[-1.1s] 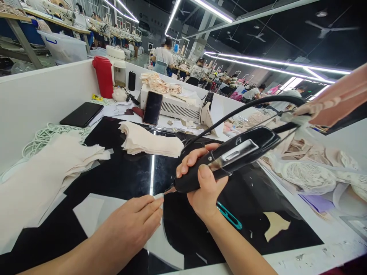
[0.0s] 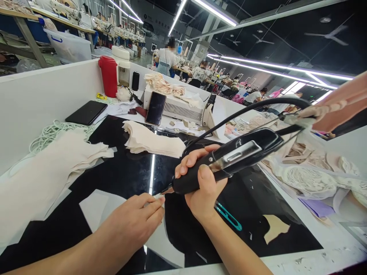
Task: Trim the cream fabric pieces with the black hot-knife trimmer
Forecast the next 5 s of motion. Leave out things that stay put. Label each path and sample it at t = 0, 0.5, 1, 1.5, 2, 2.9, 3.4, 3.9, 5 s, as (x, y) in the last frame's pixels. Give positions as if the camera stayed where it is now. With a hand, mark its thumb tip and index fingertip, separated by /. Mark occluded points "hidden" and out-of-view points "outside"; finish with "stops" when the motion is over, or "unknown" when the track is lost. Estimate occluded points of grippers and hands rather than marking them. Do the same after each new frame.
black hot-knife trimmer: (225, 160) (220, 161) (255, 161) (282, 208) (275, 206) (270, 202) (274, 200) (273, 204) (286, 215)
cream fabric piece: (111, 206) (111, 206) (100, 197) (116, 202) (115, 202) (114, 201) (114, 200) (113, 201) (112, 198)
left hand: (154, 210)/(162, 208) (155, 209)/(161, 210) (149, 197)/(152, 198) (166, 240)/(169, 229) (164, 240)/(170, 228) (164, 238)/(168, 224) (161, 237)/(170, 226) (163, 235)/(168, 229) (154, 221)/(161, 228)
right hand: (198, 163)/(207, 151) (193, 163)/(202, 151) (219, 163)/(235, 154) (245, 209)/(250, 185) (237, 211)/(243, 185) (233, 204)/(241, 182) (237, 204)/(244, 181) (235, 209)/(242, 184) (245, 220)/(248, 192)

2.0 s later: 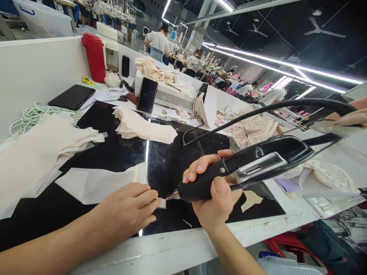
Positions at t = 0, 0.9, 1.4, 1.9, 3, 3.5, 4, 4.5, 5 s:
black hot-knife trimmer: (243, 168) (240, 166) (242, 163) (241, 167) (251, 174) (251, 174) (249, 172) (226, 159) (232, 160)
left hand: (155, 214)/(160, 204) (155, 212)/(159, 200) (153, 212)/(160, 202) (154, 209)/(159, 204) (146, 198)/(153, 203) (149, 200)/(152, 202) (144, 199)/(152, 204) stops
right hand: (213, 174)/(221, 157) (211, 171)/(220, 155) (214, 169)/(222, 153) (212, 174)/(220, 155) (219, 181)/(225, 162) (222, 182)/(227, 162) (222, 177)/(227, 159) (200, 161)/(209, 149) (205, 162)/(214, 150)

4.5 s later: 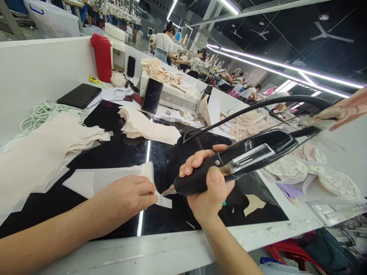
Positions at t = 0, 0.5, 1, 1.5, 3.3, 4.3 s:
black hot-knife trimmer: (234, 162) (240, 163) (243, 168) (241, 172) (224, 140) (222, 147)
cream fabric piece: (108, 177) (108, 178) (107, 177) (108, 178) (141, 209) (135, 208)
left hand: (147, 198)/(155, 204) (147, 198)/(155, 204) (147, 198)/(155, 204) (148, 198)/(157, 204) (146, 198)/(146, 206) (154, 194)/(164, 179)
right hand: (207, 163)/(216, 151) (212, 164)/(221, 152) (216, 169)/(225, 156) (212, 179)/(219, 160) (208, 138)/(210, 138) (200, 148)/(208, 146)

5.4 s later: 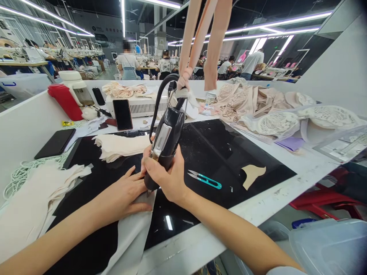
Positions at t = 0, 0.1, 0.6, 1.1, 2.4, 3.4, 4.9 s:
black hot-knife trimmer: (164, 145) (170, 142) (179, 142) (179, 147) (187, 148) (179, 155) (156, 137)
left hand: (150, 208)/(156, 190) (150, 209)/(153, 194) (150, 209)/(149, 200) (150, 209)/(152, 199) (149, 207)/(149, 200) (135, 196)/(145, 196) (130, 202)/(148, 197)
right hand: (139, 160)/(154, 149) (144, 157)/(158, 147) (156, 154)/(167, 145) (152, 160)/(165, 148) (165, 159)/(176, 142) (161, 168)/(167, 149) (140, 143)/(151, 133)

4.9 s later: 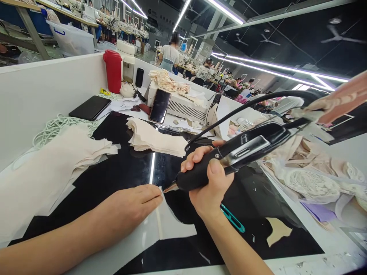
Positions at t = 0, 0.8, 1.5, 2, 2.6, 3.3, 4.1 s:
black hot-knife trimmer: (231, 157) (240, 164) (249, 171) (244, 175) (261, 181) (255, 184) (263, 190)
cream fabric piece: (138, 235) (136, 236) (131, 237) (129, 240) (134, 243) (146, 240) (150, 233)
left hand: (145, 200)/(163, 202) (149, 202)/(164, 203) (143, 202)/(162, 205) (145, 203)/(161, 207) (153, 212)/(166, 220) (155, 222)/(165, 224) (153, 219)/(164, 224)
right hand: (209, 156)/(215, 146) (215, 163)/(222, 152) (224, 171)/(229, 160) (220, 177)/(227, 163) (241, 185)/(244, 170) (233, 194)/(236, 172) (239, 196)/(243, 177)

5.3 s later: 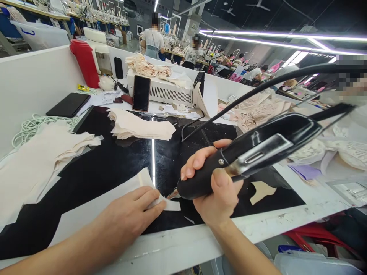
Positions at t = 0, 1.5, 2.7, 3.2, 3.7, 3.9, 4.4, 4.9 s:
black hot-knife trimmer: (247, 155) (255, 158) (316, 137) stops
cream fabric piece: (106, 205) (103, 205) (115, 229) (140, 139) (145, 123) (144, 124) (141, 126) (141, 126)
left hand: (143, 208)/(165, 205) (150, 206)/(162, 204) (147, 167)/(145, 172) (124, 113)/(124, 114) (128, 111)/(124, 110) (126, 116)/(122, 114) (105, 118)/(101, 117) (55, 141)/(50, 136)
right hand: (212, 166)/(218, 148) (223, 166)/(229, 149) (137, 209)/(129, 197) (151, 142)/(147, 143) (163, 116)/(164, 117) (160, 116)/(162, 115) (154, 132)/(152, 128) (138, 172)/(131, 176)

